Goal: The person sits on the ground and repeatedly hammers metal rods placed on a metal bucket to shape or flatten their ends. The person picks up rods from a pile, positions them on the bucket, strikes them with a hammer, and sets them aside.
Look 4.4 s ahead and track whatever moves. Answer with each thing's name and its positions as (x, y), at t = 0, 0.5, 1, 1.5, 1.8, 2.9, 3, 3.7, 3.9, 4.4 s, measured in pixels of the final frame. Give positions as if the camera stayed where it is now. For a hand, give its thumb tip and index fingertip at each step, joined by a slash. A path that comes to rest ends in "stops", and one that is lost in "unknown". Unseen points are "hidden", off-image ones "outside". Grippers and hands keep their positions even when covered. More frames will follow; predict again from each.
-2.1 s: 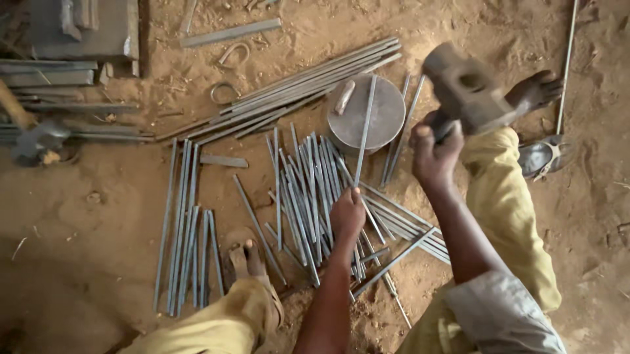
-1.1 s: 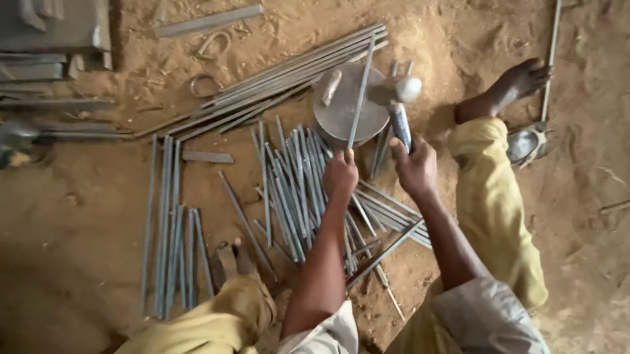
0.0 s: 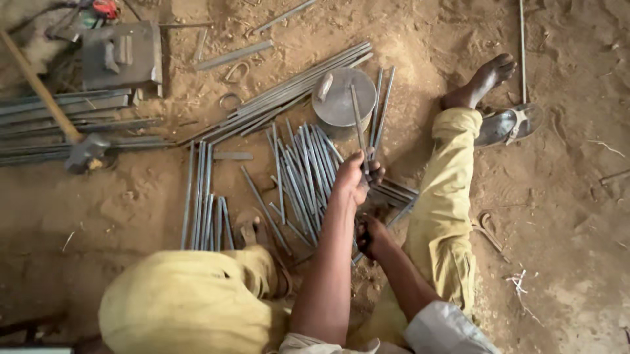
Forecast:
left hand: (360, 154)/(372, 154) (358, 153)/(368, 150) (355, 152)/(358, 159) (353, 151)/(358, 154) (355, 151)/(360, 149) (356, 154)/(363, 147) (356, 153)/(364, 147) (355, 152)/(358, 151) (356, 151)/(358, 151) (361, 149)/(366, 149)

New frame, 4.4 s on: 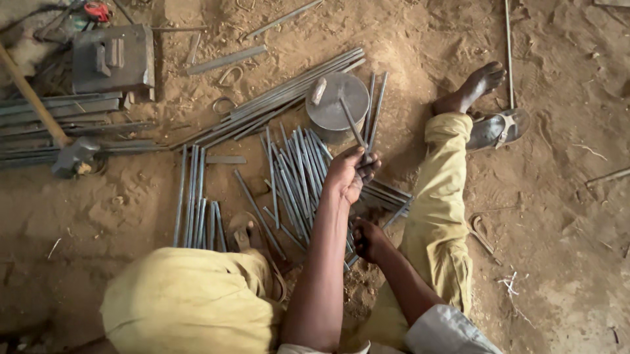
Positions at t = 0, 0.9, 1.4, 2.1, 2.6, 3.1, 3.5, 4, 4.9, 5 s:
short-handled hammer: (364, 214) (363, 224) (367, 217) (365, 220) (364, 218) (365, 216) (365, 217) (365, 218) (354, 119) (369, 113)
square steel rod: (354, 127) (331, 38) (357, 149) (357, 139) (355, 135) (354, 134) (353, 134) (352, 135) (344, 106) (347, 106)
left hand: (359, 149)/(364, 149) (353, 99)/(341, 94) (357, 167)/(363, 174) (356, 156)/(369, 163) (359, 157)/(363, 158) (361, 160)/(368, 156) (359, 159)/(366, 157) (355, 161)/(364, 162) (345, 153)/(342, 164) (345, 150)/(339, 159)
right hand: (356, 219)/(360, 229) (358, 226)/(362, 236) (358, 220)/(363, 234) (357, 219)/(360, 229) (357, 219)/(361, 230) (358, 219)/(360, 229) (358, 219)/(360, 230) (359, 219)/(362, 229) (364, 145)/(373, 138) (370, 137)/(376, 135)

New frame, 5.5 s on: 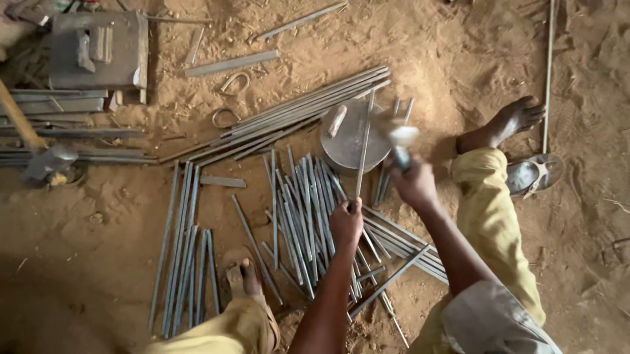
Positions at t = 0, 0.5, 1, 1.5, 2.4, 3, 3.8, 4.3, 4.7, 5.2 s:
short-handled hammer: (399, 141) (372, 253) (375, 262) (376, 260) (370, 141) (381, 255) (385, 253) stops
square steel rod: (365, 146) (356, 160) (367, 183) (367, 183) (355, 174) (377, 177) (381, 167) (384, 167) (386, 169) (388, 173)
left hand: (359, 198)/(355, 204) (356, 204)/(364, 212) (364, 207)/(374, 208) (368, 211)/(374, 217) (353, 221)/(350, 225) (376, 208)/(384, 204) (376, 184)/(396, 186) (391, 183)/(400, 192) (393, 185)/(403, 192) (392, 189)/(396, 197)
right hand: (390, 164)/(395, 166) (375, 271)/(380, 280) (365, 275)/(366, 273) (366, 273)/(367, 280) (375, 165)/(384, 174) (382, 252)/(382, 266) (381, 249)/(382, 267) (382, 252)/(384, 267) stops

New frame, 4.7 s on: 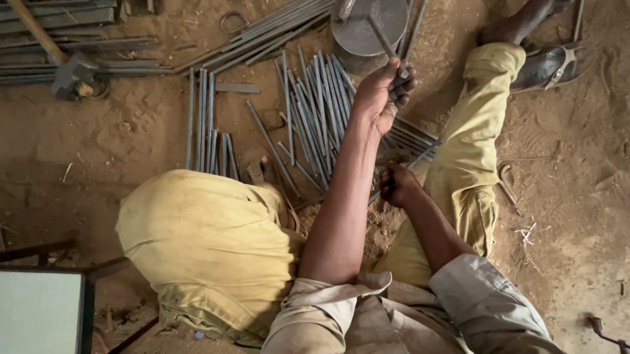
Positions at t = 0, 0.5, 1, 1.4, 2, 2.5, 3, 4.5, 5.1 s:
square steel rod: (386, 44) (389, 46) (391, 47) (390, 48) (394, 52) (395, 52) (396, 52) (440, 86) (415, 38)
left hand: (393, 59)/(404, 69) (392, 62)/(397, 75) (389, 62)/(400, 76) (386, 61)/(397, 78) (397, 65)/(390, 85) (404, 74)/(400, 83) (409, 77)/(400, 84) (440, 96)/(438, 103) (356, 124)/(350, 130)

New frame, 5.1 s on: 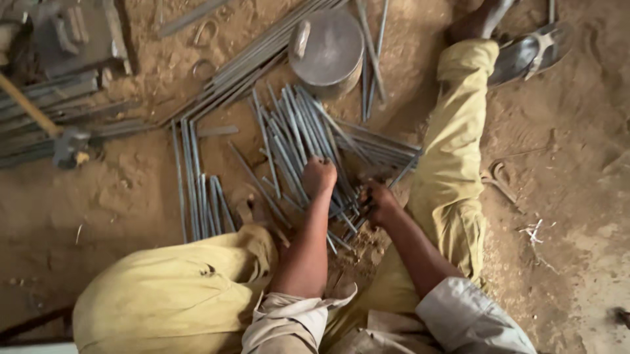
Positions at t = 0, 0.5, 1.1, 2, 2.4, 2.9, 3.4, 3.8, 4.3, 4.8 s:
short-handled hammer: (372, 181) (369, 175) (372, 176) (371, 184) (369, 190) (369, 190) (371, 200) (369, 195) (370, 192) (397, 92)
square steel rod: hidden (295, 155) (292, 164) (312, 160) (286, 135) (303, 122) (315, 112) (321, 149) (336, 133) (337, 126)
left hand: (328, 159)/(324, 165) (310, 177)/(306, 181) (307, 178)/(299, 183) (331, 177)/(327, 184) (284, 119)/(285, 128) (314, 130)/(308, 115) (328, 137)/(320, 136) (337, 158)/(333, 158) (344, 164)/(343, 168) (339, 161)/(345, 172)
right hand: (369, 179)/(368, 191) (365, 176)/(366, 184) (368, 175)/(369, 184) (366, 186)/(366, 195) (364, 186)/(361, 197) (361, 188)/(364, 200) (363, 196)/(366, 207) (362, 192)/(366, 204) (371, 194)/(369, 205) (372, 143)/(386, 118)

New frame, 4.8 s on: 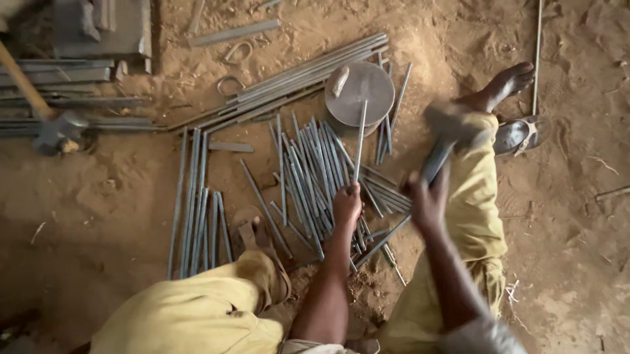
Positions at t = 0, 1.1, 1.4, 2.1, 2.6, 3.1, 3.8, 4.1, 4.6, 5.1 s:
short-handled hammer: (448, 136) (457, 46) (370, 96) (440, 58) (404, 166) (372, 221) stops
square steel rod: (359, 149) (356, 152) (357, 155) (363, 154) (364, 154) (376, 153) (385, 149) (381, 147) stops
left hand: (356, 184)/(359, 195) (358, 183)/(357, 194) (361, 184)/(357, 193) (357, 188)/(364, 200) (362, 181)/(365, 196) (372, 171)/(387, 178) (386, 171)/(395, 171) (382, 171)/(388, 169) stops
right hand: (414, 177)/(430, 156) (412, 82)/(423, 75) (370, 121)/(381, 125) (405, 92)/(409, 91) (398, 181)/(397, 197) (368, 225)/(374, 235) (362, 221)/(369, 231) stops

